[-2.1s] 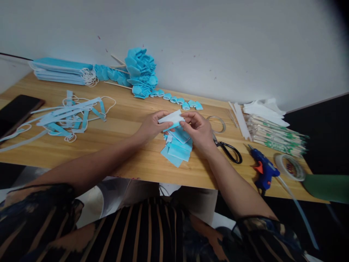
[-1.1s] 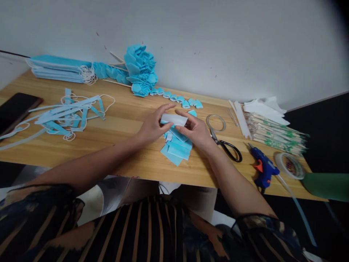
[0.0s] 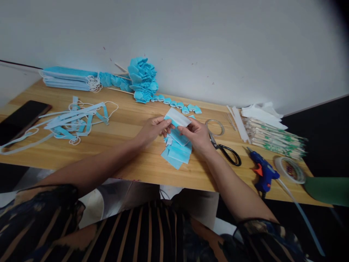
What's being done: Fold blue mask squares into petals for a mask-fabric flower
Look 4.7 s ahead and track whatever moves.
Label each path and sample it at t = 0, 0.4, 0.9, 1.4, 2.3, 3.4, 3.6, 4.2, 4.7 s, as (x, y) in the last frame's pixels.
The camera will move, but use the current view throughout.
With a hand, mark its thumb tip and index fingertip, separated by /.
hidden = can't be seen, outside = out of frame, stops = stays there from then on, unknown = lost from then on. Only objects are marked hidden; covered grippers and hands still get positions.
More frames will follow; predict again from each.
blue and white mask fabric square: (177, 119) (178, 118) (177, 119) (176, 118) (170, 116) (172, 120) (172, 121) (172, 121) (173, 123)
left hand: (173, 120)/(171, 125) (171, 117)/(165, 115) (171, 118)/(165, 120) (170, 118)/(164, 114) (172, 118)/(168, 124) (174, 124)/(169, 132) (175, 125)/(171, 132) (178, 128)/(172, 133) (174, 130)/(171, 134)
right hand: (177, 127)/(176, 123) (178, 127)/(177, 122) (178, 127)/(176, 120) (178, 126)/(178, 126) (187, 123)/(182, 111) (176, 128)/(175, 129) (177, 126)/(179, 127) (178, 127)/(180, 127) (177, 127)/(177, 114)

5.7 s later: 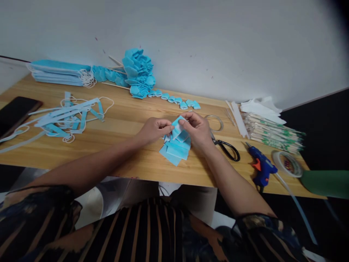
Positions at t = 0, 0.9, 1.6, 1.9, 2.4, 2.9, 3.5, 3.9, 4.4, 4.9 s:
left hand: (174, 128)/(172, 134) (171, 120)/(168, 130) (173, 121)/(168, 129) (173, 119)/(168, 128) (173, 122)/(169, 129) (173, 125)/(171, 131) (174, 125)/(171, 131) (173, 124)/(173, 127) (174, 122)/(170, 129) (174, 125)/(170, 130)
right hand: (178, 121)/(178, 118) (176, 126)/(174, 125) (176, 125)/(173, 125) (181, 117)/(174, 118) (173, 123)/(181, 128) (180, 117)/(180, 124) (177, 121)/(177, 122) (179, 119)/(181, 124) stops

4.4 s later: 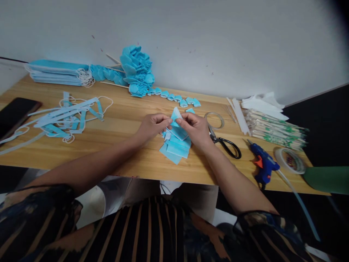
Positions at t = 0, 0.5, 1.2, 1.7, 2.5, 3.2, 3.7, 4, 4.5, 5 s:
blue and white mask fabric square: (176, 118) (177, 117) (176, 121) (174, 119) (169, 113) (169, 112) (168, 113) (167, 112) (176, 124) (178, 128)
left hand: (173, 120)/(170, 127) (173, 123)/(170, 129) (175, 127)/(168, 132) (175, 125)/(167, 130) (171, 116)/(166, 122) (171, 115)/(164, 121) (172, 114)/(161, 121) (170, 114)/(161, 120) (177, 127)/(167, 130) (179, 132)/(168, 134)
right hand: (175, 120)/(177, 123) (177, 119)/(179, 123) (172, 121)/(177, 125) (175, 119)/(178, 124) (193, 105)/(189, 105) (231, 139)/(225, 133) (203, 159)/(198, 160) (203, 159)/(197, 159) (202, 160)/(197, 159) (203, 156)/(198, 155)

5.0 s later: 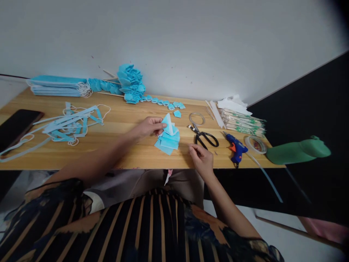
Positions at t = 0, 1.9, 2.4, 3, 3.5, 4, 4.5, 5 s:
blue and white mask fabric square: (168, 124) (169, 120) (171, 117) (173, 116) (168, 111) (167, 116) (166, 118) (165, 120)
right hand: (190, 145)/(186, 146) (169, 118)/(173, 123) (170, 114)/(174, 120) (173, 114)/(176, 120) (169, 110)/(173, 115) (167, 116)/(172, 121) (166, 118)/(170, 123) (165, 120)/(168, 124)

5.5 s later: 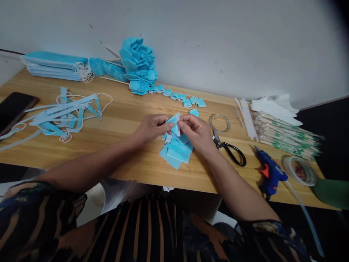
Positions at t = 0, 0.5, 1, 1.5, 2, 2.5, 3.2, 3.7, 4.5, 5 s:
blue and white mask fabric square: (174, 124) (171, 117) (171, 117) (172, 119) (172, 117) (172, 118) (173, 120) (173, 120) (172, 119) (175, 126)
left hand: (176, 126)/(169, 132) (174, 120)/(167, 126) (173, 121)/(167, 128) (174, 122)/(167, 129) (175, 122)/(168, 128) (175, 123)/(168, 129) (176, 125)/(168, 132) (175, 125)/(169, 132) (175, 124)/(168, 129) (178, 134)/(169, 137)
right hand: (178, 123)/(176, 124) (177, 127)/(172, 126) (176, 126)/(175, 127) (176, 125)/(178, 123) (177, 129)/(171, 126) (174, 127)/(174, 129) (172, 125)/(179, 129) (174, 125)/(172, 121) (177, 123)/(174, 122) (172, 130)/(173, 124)

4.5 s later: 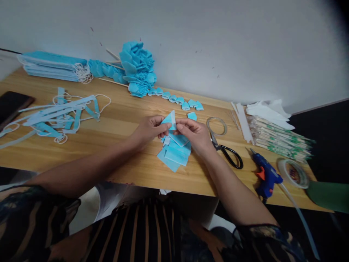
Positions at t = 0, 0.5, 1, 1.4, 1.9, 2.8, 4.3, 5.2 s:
blue and white mask fabric square: (170, 122) (174, 129) (173, 133) (172, 130) (172, 129) (170, 127) (171, 129) (172, 125)
left hand: (173, 126)/(166, 131) (176, 136)/(167, 139) (176, 137)/(168, 141) (179, 136)/(169, 137) (178, 133)/(169, 136) (173, 129)/(168, 133) (173, 131)/(168, 134) (175, 131)/(170, 132)
right hand: (175, 126)/(172, 124) (170, 132)/(172, 126) (174, 128)/(173, 129) (180, 127)/(169, 126) (180, 127)/(169, 126) (178, 122)/(173, 123) (174, 125)/(176, 134) (175, 124)/(178, 130)

